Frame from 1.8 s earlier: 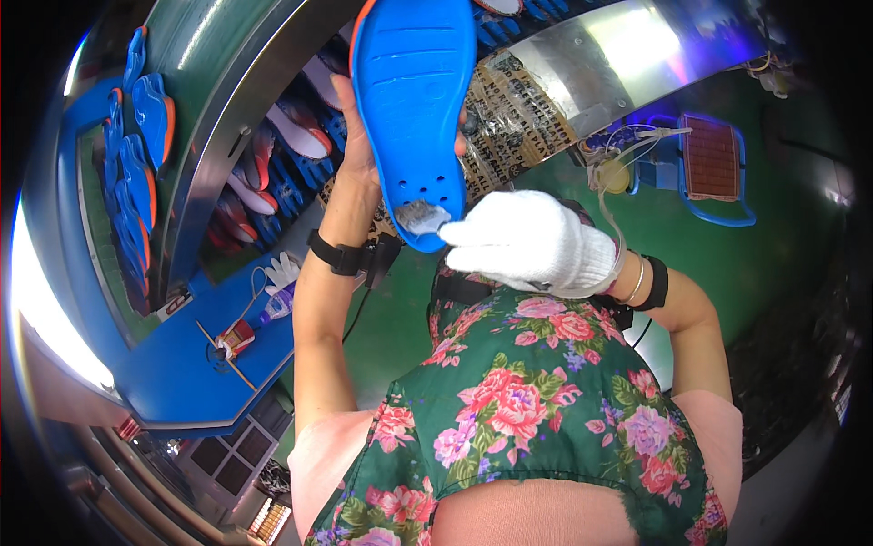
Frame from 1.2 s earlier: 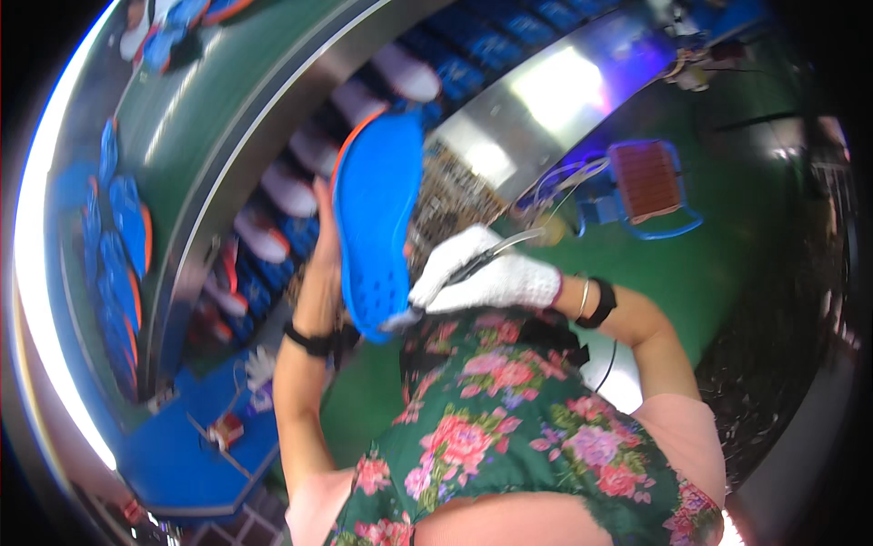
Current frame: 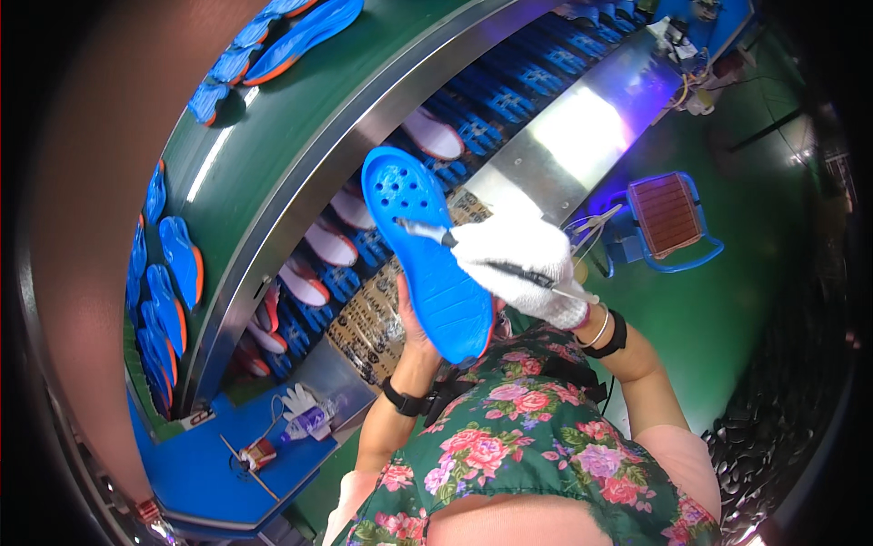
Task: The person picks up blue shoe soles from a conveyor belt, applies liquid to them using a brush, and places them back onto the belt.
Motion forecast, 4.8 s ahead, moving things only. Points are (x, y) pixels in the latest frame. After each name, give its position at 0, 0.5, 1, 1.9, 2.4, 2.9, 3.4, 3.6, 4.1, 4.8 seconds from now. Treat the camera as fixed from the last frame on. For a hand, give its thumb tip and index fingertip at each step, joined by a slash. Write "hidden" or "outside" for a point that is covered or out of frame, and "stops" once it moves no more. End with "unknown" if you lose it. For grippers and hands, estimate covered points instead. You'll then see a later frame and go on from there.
blue shoe sole with orange edge: (427, 255) (426, 252) (390, 252) (343, 252) (364, 245) (412, 239) (479, 230) (496, 233) (491, 229) (424, 231)
black-handled brush with feed tube: (477, 254) (432, 266) (430, 258) (414, 334) (439, 309) (453, 331) (502, 328) (525, 324) (518, 327) (492, 301)
left hand: (388, 276)/(440, 247) (411, 283)/(444, 260) (366, 273)/(410, 239) (313, 272)/(377, 217) (323, 266)/(401, 223) (357, 252)/(437, 225) (409, 243)/(481, 227) (426, 238)/(497, 235) (421, 237)/(485, 235) (370, 237)/(444, 211)
right hand: (474, 268)/(465, 254) (440, 281)/(416, 267) (426, 272)/(415, 254) (421, 349)/(400, 345) (428, 328)/(420, 323) (459, 344)/(445, 340) (513, 350)/(499, 345) (536, 337)/(524, 333) (528, 342)/(516, 344) (490, 312)/(480, 302)

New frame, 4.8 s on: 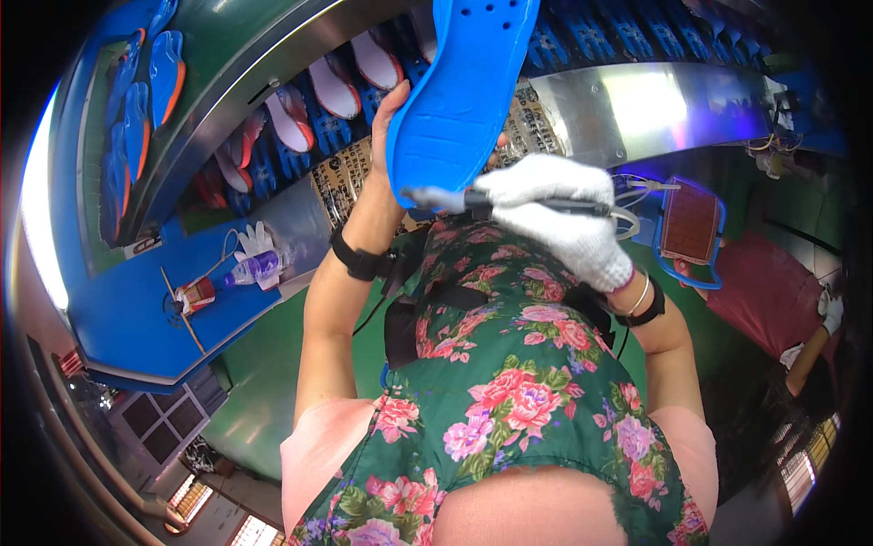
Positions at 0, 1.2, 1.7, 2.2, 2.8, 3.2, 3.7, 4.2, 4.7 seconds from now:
blue shoe sole with orange edge: (457, 89) (200, 40) (177, 36) stops
blue shoe sole with orange edge: hidden hidden hidden outside (290, 26) (419, 91) (479, 125) (470, 124) hidden
black-handled brush with feed tube: (505, 203) (493, 168) (522, 164) (562, 185) (565, 162) (533, 110) (527, 64) (505, 90) (510, 142)
left hand: (386, 79)/(484, 84) (172, 99)/(217, 35) outside outside (288, 117)/(250, 86) (406, 134)/(446, 92) (381, 125)/(467, 88) (375, 131)/(453, 91) unknown
right hand: (495, 215)/(490, 198) (487, 176)/(481, 160) (513, 171)/(510, 158) (554, 185)/(552, 171) (556, 165)/(550, 144) (528, 134)/(527, 105) (519, 104)/(502, 57) (504, 142)/(485, 96) (505, 162)/(497, 131)

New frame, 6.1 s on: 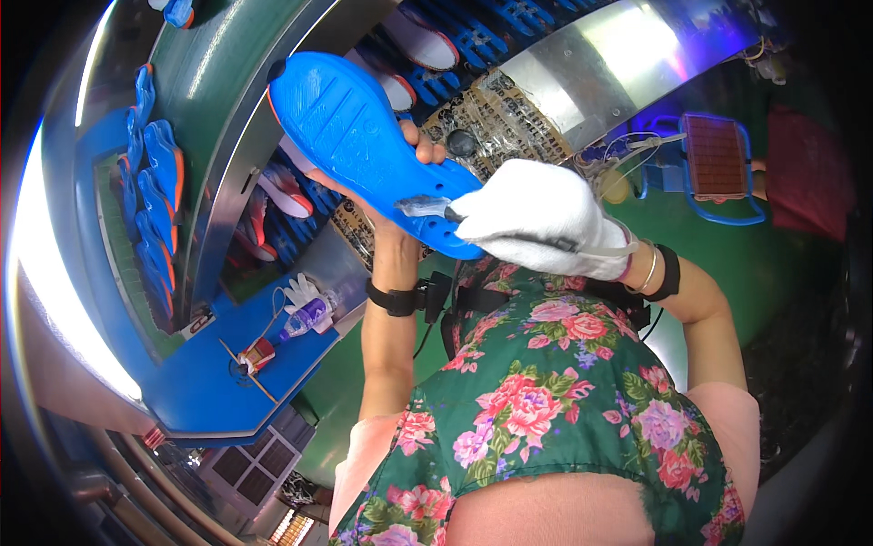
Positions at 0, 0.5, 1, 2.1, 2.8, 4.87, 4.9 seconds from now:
blue shoe sole with orange edge: (371, 153) (397, 141) (420, 148) (443, 143) (439, 136) (435, 109) (436, 107)
black-handled brush with feed tube: (484, 222) (478, 267) (496, 237) (506, 135) (471, 139) (514, 233) (512, 223)
left hand: (301, 188)/(386, 113) (321, 123)/(441, 98) (367, 105)/(464, 109) (384, 182)/(467, 135) (416, 169)/(468, 136) (363, 132)/(462, 99) (367, 133)/(467, 102)
right hand: (483, 256)/(464, 248) (489, 290)/(465, 285) (495, 246)/(484, 240) (501, 159)/(484, 137) (479, 166)/(456, 145) (508, 252)/(501, 244) (506, 242)/(501, 232)

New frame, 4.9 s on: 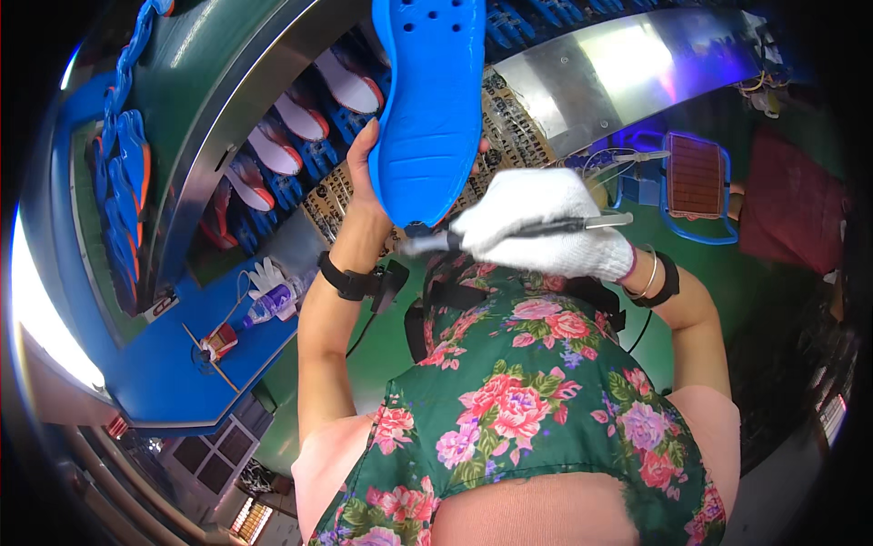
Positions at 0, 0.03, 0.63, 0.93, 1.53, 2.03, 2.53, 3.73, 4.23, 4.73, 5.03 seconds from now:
blue shoe sole with orange edge: (430, 102) (431, 100) (476, 98) (447, 89) (410, 123) (156, 150) (136, 130) stops
blue shoe sole with orange edge: hidden hidden hidden hidden hidden hidden outside (391, 125) (427, 132) (442, 138) (422, 139)
black-handled brush with feed tube: (491, 233) (490, 224) (487, 226) (491, 228) (470, 195) (475, 163) (499, 170) (482, 94) (451, 70) (454, 91) (461, 112)
left hand: (348, 117)/(451, 93) (351, 118)/(456, 96) (403, 102)/(466, 102) (376, 97)/(460, 92) (356, 140)/(437, 121) (134, 177)/(166, 100) outside (384, 174)/(428, 107) (343, 153)/(419, 96) (364, 148)/(434, 99) (349, 153)/(411, 98)
right hand: (483, 251)/(477, 243) (482, 241)/(478, 232) (497, 253)/(478, 251) (482, 235)/(474, 225) (470, 208)/(446, 205) (475, 175)/(465, 162) (486, 178)/(480, 169) (488, 113)/(477, 81) (461, 101)/(438, 66) (460, 128)/(435, 101) (453, 159)/(431, 135)

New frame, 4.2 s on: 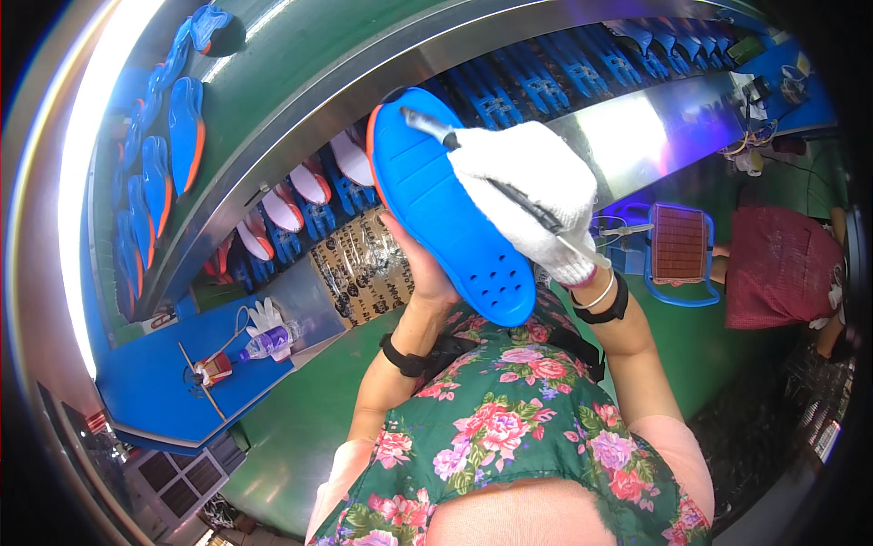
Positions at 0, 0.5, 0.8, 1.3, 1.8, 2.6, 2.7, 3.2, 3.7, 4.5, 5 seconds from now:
blue shoe sole with orange edge: (447, 207) (458, 214) (441, 213) (428, 208) (405, 202) (392, 195) (400, 193) (445, 211) (448, 211) (464, 207) (478, 214)
black-handled brush with feed tube: (480, 164) (480, 180) (482, 197) (463, 261) (478, 270) (474, 293) (477, 313) (478, 321) (495, 297) (527, 237) (516, 182)
left hand: (373, 216)/(439, 174) (391, 213)/(450, 178) (378, 216)/(430, 174) (368, 224)/(426, 186) (341, 219)/(443, 206) (324, 212)/(406, 177) (324, 208)/(410, 175) (370, 169)/(470, 189) (399, 168)/(472, 192) (395, 226)/(474, 197) (404, 235)/(486, 208)
right hand: (483, 188)/(472, 160) (480, 209)/(466, 187) (471, 233)/(459, 213) (464, 274)/(450, 264) (474, 284)/(462, 270) (469, 311)/(459, 302) (472, 321)/(462, 310) (482, 331)/(466, 326) (493, 303)/(486, 293) (521, 248)/(518, 233) (516, 213)/(501, 182)

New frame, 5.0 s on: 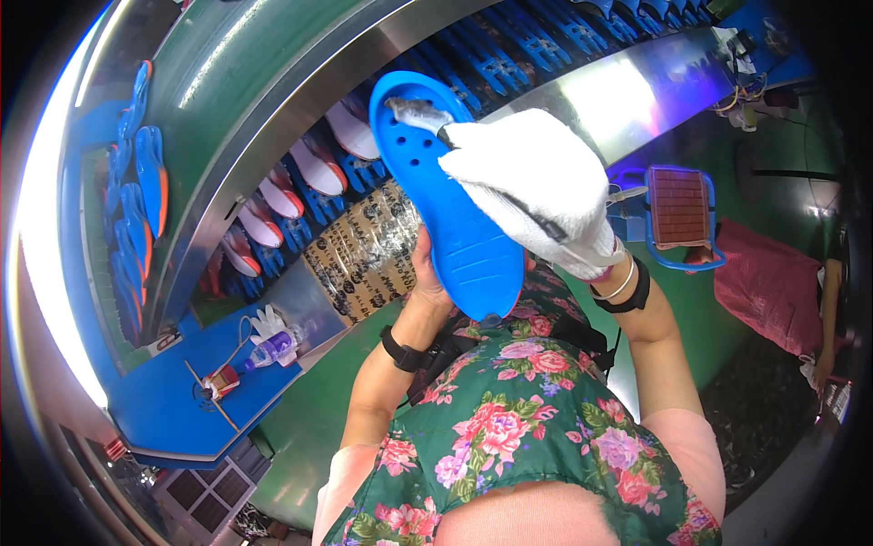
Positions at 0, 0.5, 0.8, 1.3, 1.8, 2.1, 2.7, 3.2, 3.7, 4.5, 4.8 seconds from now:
blue shoe sole with orange edge: (452, 198) (434, 193) (415, 186) (391, 164) (378, 172) (396, 161) (422, 163) (463, 176) (483, 191) (448, 145) (451, 161)
black-handled brush with feed tube: (477, 160) (473, 182) (480, 191) (454, 253) (482, 248) (486, 259) (488, 300) (485, 308) (488, 285) (496, 261) (509, 223)
left hand: (382, 228)/(462, 190) (389, 223)/(452, 188) (377, 208)/(431, 169) (349, 199)/(446, 145) (336, 190)/(428, 135) (339, 190)/(423, 133) (350, 185)/(470, 149) (406, 161)/(483, 169) (432, 176)/(485, 204) (386, 143)/(483, 141) (392, 166)/(470, 160)
right hand: (483, 193)/(458, 162) (477, 213)/(461, 191) (471, 222)/(461, 195) (458, 266)/(441, 254) (473, 271)/(463, 259) (479, 284)/(468, 275) (485, 312)/(481, 303) (493, 322)/(479, 316) (499, 313)/(481, 310) (486, 273)/(478, 259) (506, 236)/(497, 221)

